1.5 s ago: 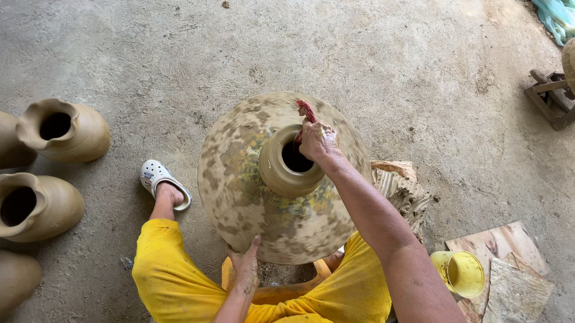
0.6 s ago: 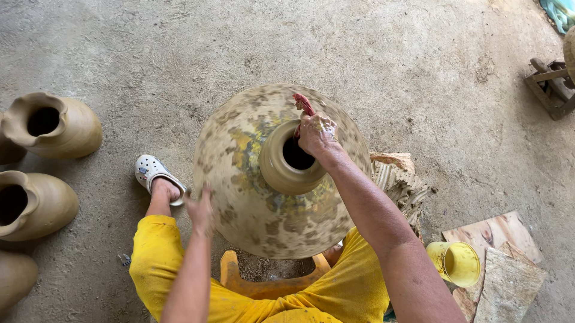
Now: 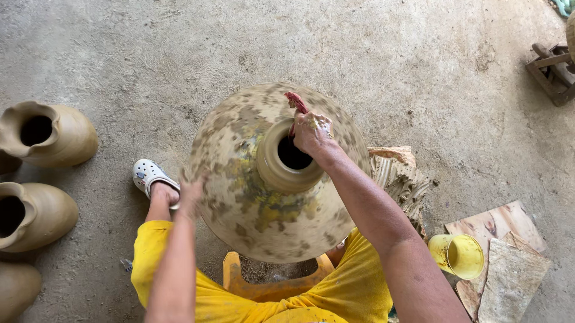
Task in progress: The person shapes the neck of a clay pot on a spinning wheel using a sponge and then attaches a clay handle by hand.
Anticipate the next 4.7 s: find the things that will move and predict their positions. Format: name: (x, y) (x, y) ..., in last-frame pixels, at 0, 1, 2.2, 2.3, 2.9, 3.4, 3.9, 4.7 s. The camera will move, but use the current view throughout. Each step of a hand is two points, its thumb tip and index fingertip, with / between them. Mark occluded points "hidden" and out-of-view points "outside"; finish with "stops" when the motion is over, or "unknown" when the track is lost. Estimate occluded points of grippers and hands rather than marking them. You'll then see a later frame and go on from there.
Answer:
red sponge cloth: (297, 107) (300, 113) (307, 112) stops
left hand: (200, 171)/(175, 172) (307, 283)/(303, 270) (313, 281)/(313, 274) (312, 279)/(312, 271) (287, 253)/(288, 246) (205, 208)/(186, 213) (184, 180)/(189, 186) (207, 203)/(184, 208)
right hand: (301, 132)/(302, 120) (300, 138)/(303, 132) (302, 137)/(303, 135) (303, 138)/(304, 135) (305, 140)/(308, 136) (302, 138)/(306, 136) (301, 138)/(303, 134) (306, 141)/(308, 136)

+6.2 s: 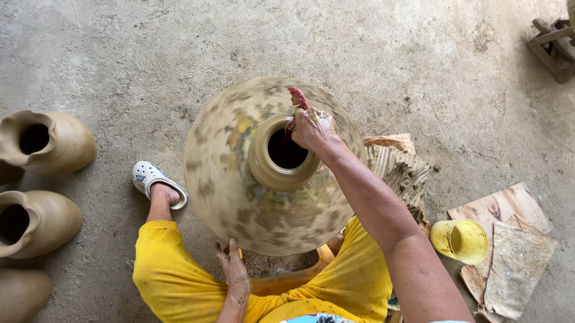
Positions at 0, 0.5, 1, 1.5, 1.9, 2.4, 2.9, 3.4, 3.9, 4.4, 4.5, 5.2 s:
left hand: (232, 242)/(216, 242) (231, 244)/(216, 241) (230, 243)/(213, 241) (201, 201)/(183, 203) (189, 180)/(170, 179) (220, 217)/(199, 223) (221, 223)/(212, 228) (216, 215)/(206, 212) (184, 171)/(190, 176) (303, 274)/(299, 261) (305, 272)/(302, 258) (265, 229)/(264, 217)

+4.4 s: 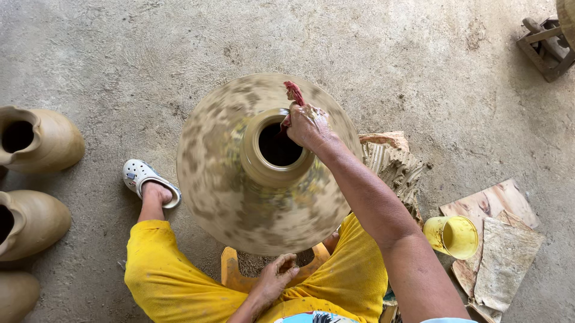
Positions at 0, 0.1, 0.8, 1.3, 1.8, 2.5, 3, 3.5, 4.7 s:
left hand: (297, 271)/(293, 258) (299, 269)/(296, 256) (258, 228)/(257, 215) (227, 228)/(221, 222) unknown

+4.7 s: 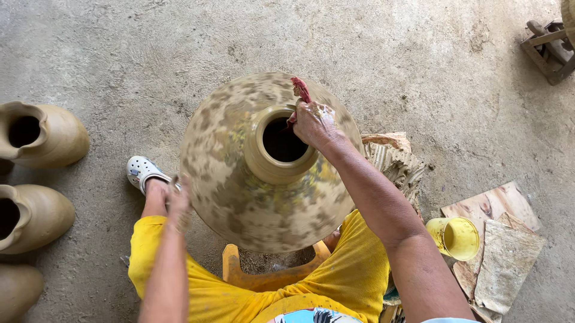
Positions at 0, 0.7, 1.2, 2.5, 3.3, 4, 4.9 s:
left hand: (187, 176)/(176, 177) (202, 203)/(187, 202) (184, 180)/(165, 184) (219, 212)/(202, 212) (194, 181)/(155, 183) (167, 184)/(156, 188) (218, 217)/(192, 221)

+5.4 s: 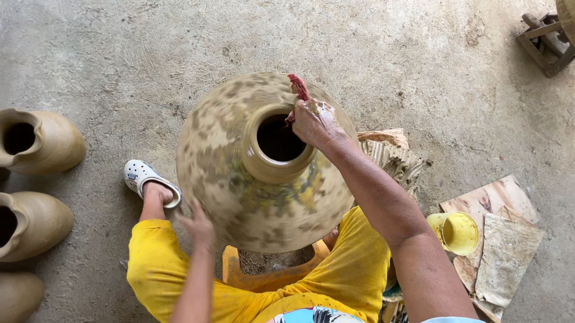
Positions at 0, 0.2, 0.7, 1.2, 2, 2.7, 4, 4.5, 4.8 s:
left hand: (198, 199)/(178, 202) (226, 223)/(208, 228) (210, 222)/(201, 222) (223, 221)/(209, 226) (242, 237)/(218, 236) (176, 170)/(158, 177) (187, 186)/(172, 187) (167, 163)/(156, 164) (223, 222)/(206, 228)

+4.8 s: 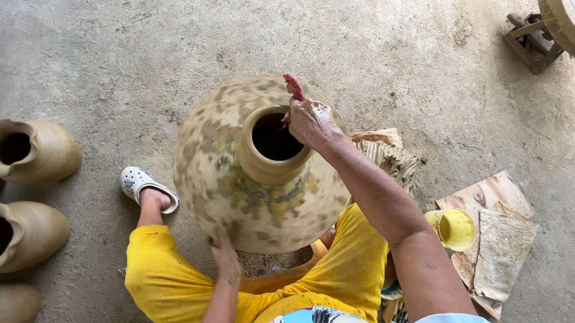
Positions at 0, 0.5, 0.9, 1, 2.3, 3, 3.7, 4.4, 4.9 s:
left hand: (220, 225)/(203, 231) (192, 191)/(168, 199) (182, 190)/(159, 194) (174, 187)/(165, 187) (178, 187)/(149, 189) (184, 197)/(170, 207) (223, 223)/(205, 227) (229, 218)/(188, 218) (244, 232)/(240, 238)

